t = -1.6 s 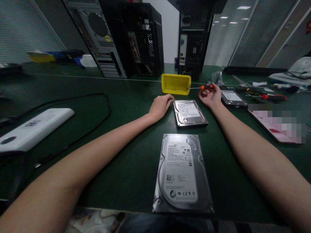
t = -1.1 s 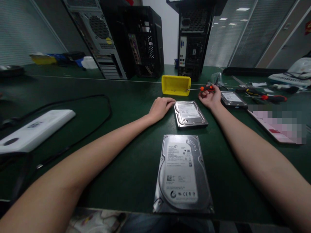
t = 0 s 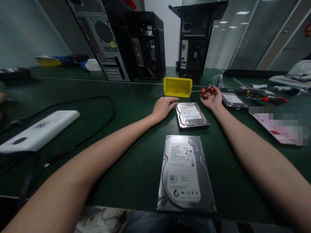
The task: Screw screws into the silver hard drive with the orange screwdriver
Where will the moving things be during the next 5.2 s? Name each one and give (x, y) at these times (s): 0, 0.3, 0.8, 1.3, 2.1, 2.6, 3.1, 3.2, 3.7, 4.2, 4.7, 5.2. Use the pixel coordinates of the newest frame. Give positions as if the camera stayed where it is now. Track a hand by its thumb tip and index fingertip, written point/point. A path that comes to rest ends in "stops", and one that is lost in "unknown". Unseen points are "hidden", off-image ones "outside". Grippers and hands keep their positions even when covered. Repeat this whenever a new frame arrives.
orange and black screwdriver: (204, 91) (204, 91) (203, 91) (184, 82) (177, 81) (174, 84) (179, 74) (180, 73) (180, 75) (180, 79) (179, 80) (179, 81)
left hand: (177, 103)/(179, 102) (177, 104)/(178, 104) (175, 102)/(175, 105) (173, 102)/(173, 106) (173, 103)/(173, 106) (172, 102)/(174, 105) (169, 106)/(170, 105) (168, 106)/(169, 106) (168, 104)/(169, 105) (175, 100)/(175, 100) (177, 103)/(174, 97) (178, 103)/(175, 98)
right hand: (214, 86)/(210, 88) (214, 86)/(210, 89) (213, 86)/(210, 88) (186, 64)/(186, 74) (173, 69)/(178, 76) (169, 74)/(173, 80) (177, 59)/(179, 67) (178, 59)/(181, 67) (176, 62)/(179, 69) (175, 64)/(180, 67) (173, 66)/(179, 68) (171, 68)/(178, 70)

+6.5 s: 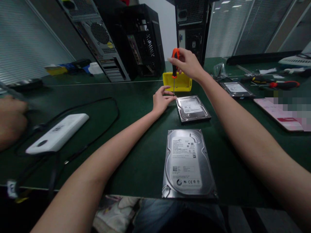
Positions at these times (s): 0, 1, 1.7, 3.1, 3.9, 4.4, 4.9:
left hand: (177, 98)/(171, 88) (179, 97)/(173, 88) (178, 97)/(173, 88) (177, 97)/(175, 92) (170, 88)/(175, 93) (174, 96)/(177, 95) (176, 97)/(178, 96)
right hand: (168, 59)/(176, 62) (167, 62)/(174, 64) (169, 63)/(175, 65) (167, 63)/(175, 64) (167, 67)/(169, 57) (169, 55)/(169, 58) (168, 56)/(173, 55)

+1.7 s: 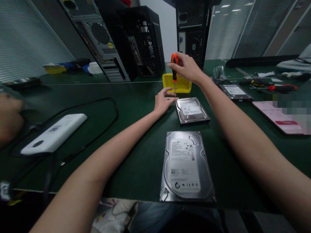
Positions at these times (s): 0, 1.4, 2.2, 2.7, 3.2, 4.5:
left hand: (178, 99)/(173, 90) (177, 99)/(175, 94) (170, 90)/(175, 95) (174, 98)/(177, 97) stops
right hand: (169, 65)/(175, 67) (167, 65)/(175, 66) (167, 69)/(169, 59) (169, 58)/(169, 60) (168, 58)/(173, 57) (165, 53)/(170, 61)

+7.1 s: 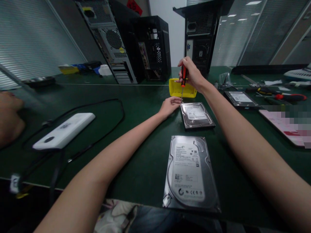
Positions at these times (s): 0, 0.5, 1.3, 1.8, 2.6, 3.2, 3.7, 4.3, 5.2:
right hand: (178, 56)/(179, 67) (173, 58)/(179, 66) (173, 65)/(176, 65) (171, 68)/(175, 68) (171, 66)/(176, 67) (170, 68)/(175, 69) (169, 71)/(174, 70) (170, 68)/(175, 68) (172, 70)/(179, 69)

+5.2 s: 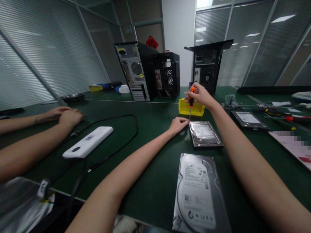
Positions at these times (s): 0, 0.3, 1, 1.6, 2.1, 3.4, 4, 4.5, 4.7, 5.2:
right hand: (185, 94)/(190, 92) (185, 93)/(188, 92) (181, 90)/(184, 90) (184, 92)/(187, 91) (190, 93)/(191, 91) (189, 94)/(190, 91) (188, 94)/(188, 88) (191, 92)/(190, 91) (190, 92)/(189, 90) (188, 94)/(188, 91)

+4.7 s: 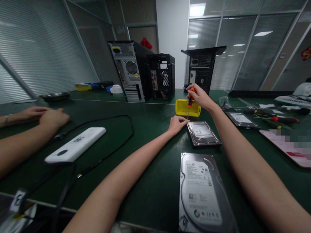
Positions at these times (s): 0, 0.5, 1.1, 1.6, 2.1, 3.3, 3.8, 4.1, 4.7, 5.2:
right hand: (189, 92)/(187, 90) (186, 94)/(186, 91) (186, 94)/(187, 93) (185, 94)/(187, 93) (186, 94)/(184, 90) (185, 92)/(183, 90) (182, 94)/(184, 91) (183, 94)/(187, 91) (185, 91)/(186, 91) (186, 93)/(185, 91)

